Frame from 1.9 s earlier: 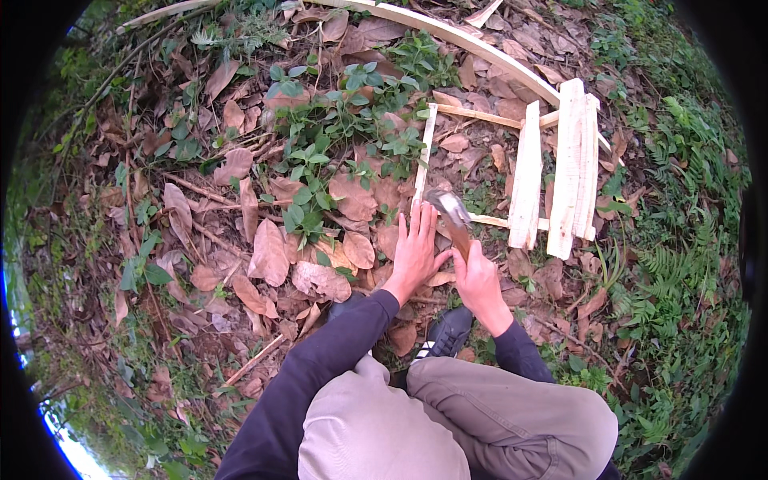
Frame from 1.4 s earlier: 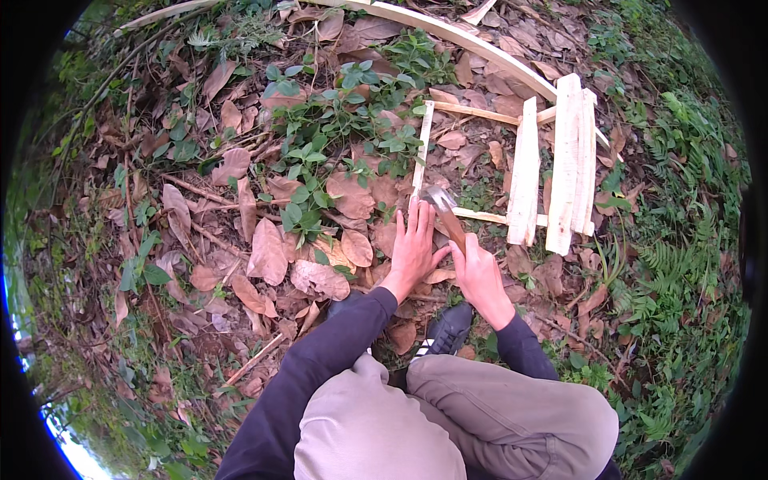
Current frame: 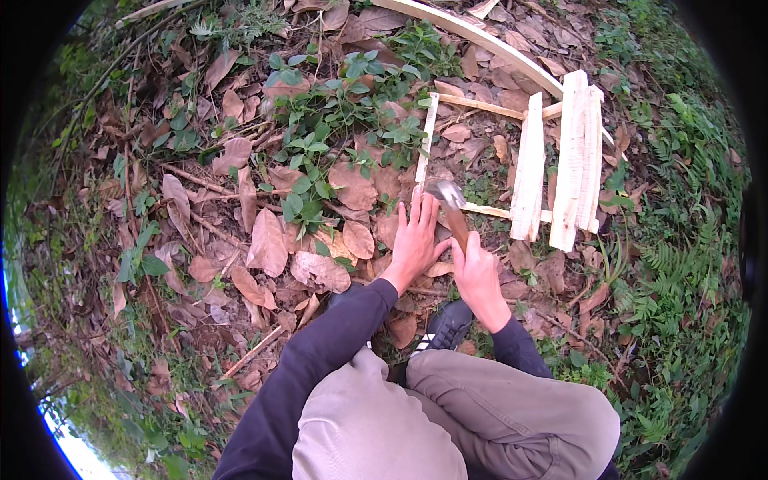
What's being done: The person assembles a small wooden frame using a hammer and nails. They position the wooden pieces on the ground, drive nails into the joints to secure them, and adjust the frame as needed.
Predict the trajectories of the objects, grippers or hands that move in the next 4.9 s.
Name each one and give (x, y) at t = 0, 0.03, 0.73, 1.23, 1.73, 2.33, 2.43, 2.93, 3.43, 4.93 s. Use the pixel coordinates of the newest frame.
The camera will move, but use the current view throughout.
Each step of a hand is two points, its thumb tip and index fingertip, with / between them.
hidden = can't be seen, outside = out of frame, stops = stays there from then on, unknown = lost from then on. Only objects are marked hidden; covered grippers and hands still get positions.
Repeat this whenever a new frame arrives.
claw hammer with wooden handle: (458, 226) (452, 224) (461, 231) (449, 228) (454, 222) (480, 240) (470, 238) (455, 213) (451, 215) (466, 216)
right hand: (454, 245)/(465, 244) (454, 243)/(465, 243) (455, 246)/(467, 244) (453, 247)/(462, 245) (455, 241)/(467, 241) (463, 245)/(474, 237) (454, 238)/(465, 224) (450, 222)/(460, 212) (450, 226)/(462, 220) (448, 219)/(464, 215)

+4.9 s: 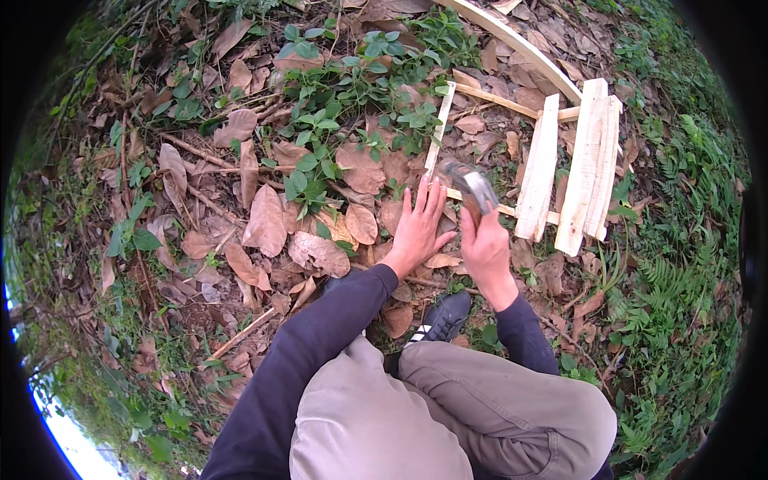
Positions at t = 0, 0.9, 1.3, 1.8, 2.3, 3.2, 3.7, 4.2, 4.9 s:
claw hammer with wooden handle: (474, 210) (458, 207) (464, 205) (458, 208) (467, 216) (481, 203) stops
right hand: (456, 212)/(472, 209) (450, 215)/(465, 214) (453, 211)/(468, 208) (451, 214)/(466, 209) (454, 217)/(469, 210) (477, 204)/(483, 206) stops

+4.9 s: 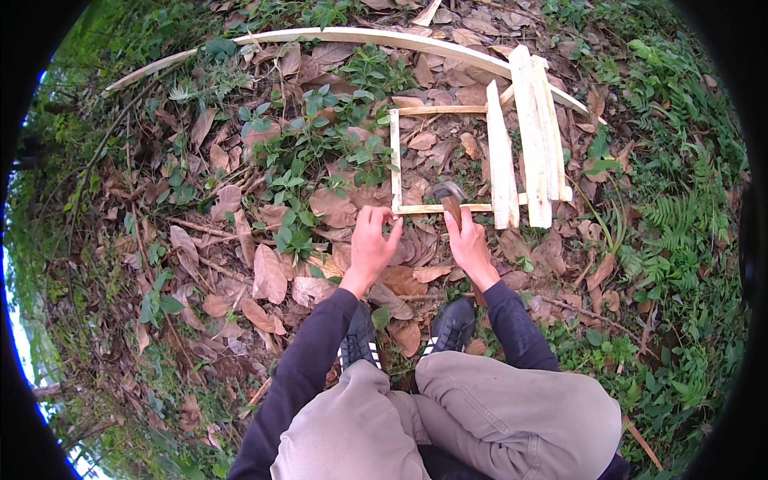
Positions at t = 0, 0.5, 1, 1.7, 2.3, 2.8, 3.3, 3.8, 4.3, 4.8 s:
claw hammer with wooden handle: (454, 211) (452, 206) (551, 190) (549, 140) (451, 215) (427, 255) (425, 232) (427, 232) (428, 236) (435, 247)
left hand: (403, 225)/(395, 218) (431, 240)/(425, 207) (438, 240)/(431, 207) (433, 240)/(429, 206) (398, 214)/(394, 206) (399, 209)/(396, 212) (383, 203)/(394, 193) (399, 179)/(403, 174) (401, 205)/(404, 170) (401, 210)/(404, 170)
right hand: (449, 214)/(457, 211) (448, 209)/(458, 209) (543, 177)/(544, 182) (515, 129)/(536, 148) (437, 209)/(443, 216) (419, 256)/(430, 254) (417, 235)/(430, 237) (418, 235)/(435, 234) (419, 234)/(435, 235) (425, 242)/(433, 250)

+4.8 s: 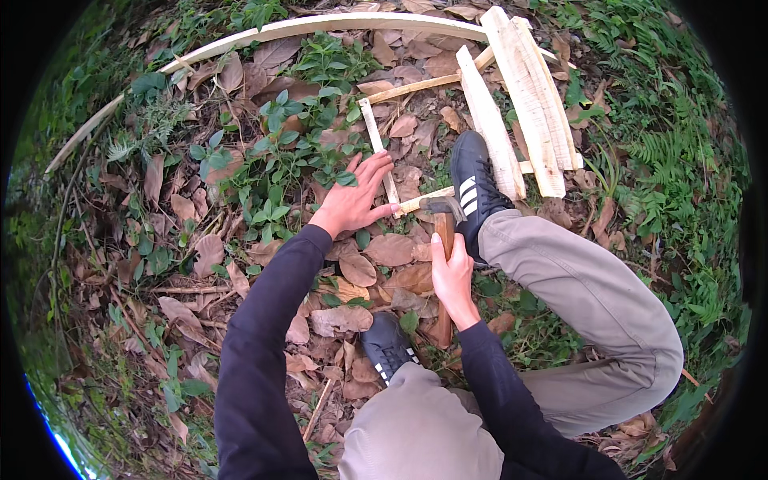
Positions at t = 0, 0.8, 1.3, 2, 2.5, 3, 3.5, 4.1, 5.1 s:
claw hammer with wooden handle: (445, 238) (441, 249) (433, 246) (439, 256) (428, 242) (446, 254) (443, 244) (441, 238) (444, 260)
left hand: (398, 207)/(390, 163) (397, 206)/(373, 157) (393, 202)/(359, 162) (397, 204)/(361, 161) (396, 202)/(359, 161) (395, 202)/(355, 157) (395, 203)/(358, 162) (391, 200)/(352, 155) (400, 206)/(363, 160)
right hand: (436, 236)/(443, 239) (431, 252)/(440, 250) (425, 251)/(438, 243) (429, 258)/(444, 246) (425, 254)/(437, 248) (429, 254)/(442, 243) (426, 248)/(440, 239) (426, 242)/(439, 238) (434, 263)/(447, 254)

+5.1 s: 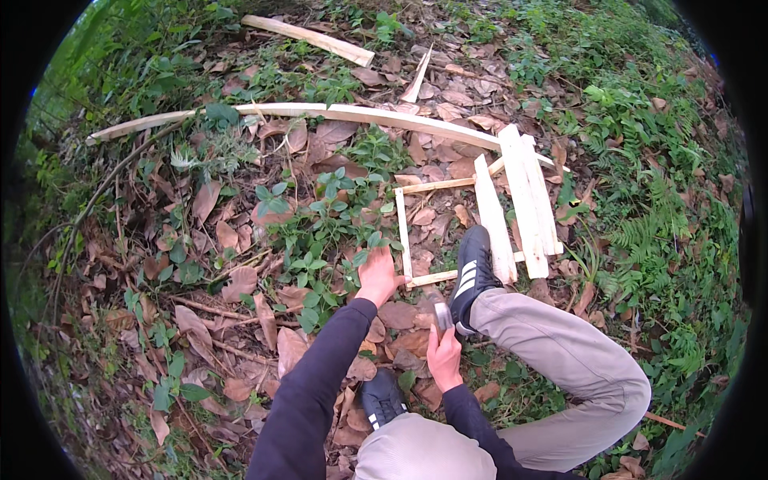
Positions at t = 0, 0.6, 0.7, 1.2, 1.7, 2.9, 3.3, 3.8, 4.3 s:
claw hammer with wooden handle: (440, 326) (435, 315) (432, 309) (434, 307) (436, 306) (444, 309) (437, 304) (439, 309) (445, 305)
right hand: (432, 328)/(443, 322) (426, 318)/(438, 313) (424, 315)/(435, 310) (425, 312)/(437, 307) (426, 309)/(437, 308) (430, 313)/(439, 313) (431, 311)/(442, 307) (426, 310)/(436, 311) (434, 316)/(445, 310)

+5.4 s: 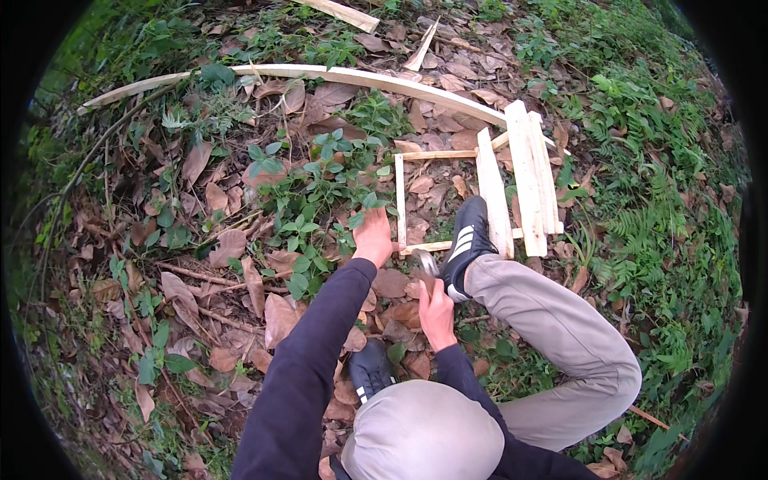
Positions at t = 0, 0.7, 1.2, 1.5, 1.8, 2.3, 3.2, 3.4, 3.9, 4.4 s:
claw hammer with wooden handle: (428, 280) (437, 285) (440, 297) (436, 287) (429, 283) (441, 283) (657, 228) (617, 260) (493, 274) (442, 246)
left hand: (405, 251)/(380, 204) (407, 248)/(386, 203) (407, 252)/(386, 206) (406, 251)/(384, 205) (406, 251)/(382, 204) (406, 251)/(383, 207) (400, 244)/(388, 205) (396, 243)/(394, 215) (404, 254)/(404, 242) (398, 258)/(402, 246)
right hand: (425, 287)/(436, 284) (425, 287)/(437, 285) (425, 297)/(441, 289) (423, 291)/(435, 289) (424, 290)/(435, 287) (427, 285)/(439, 282) (650, 216)/(644, 224) (607, 257)/(605, 257) (486, 279)/(491, 277) (435, 253)/(445, 242)

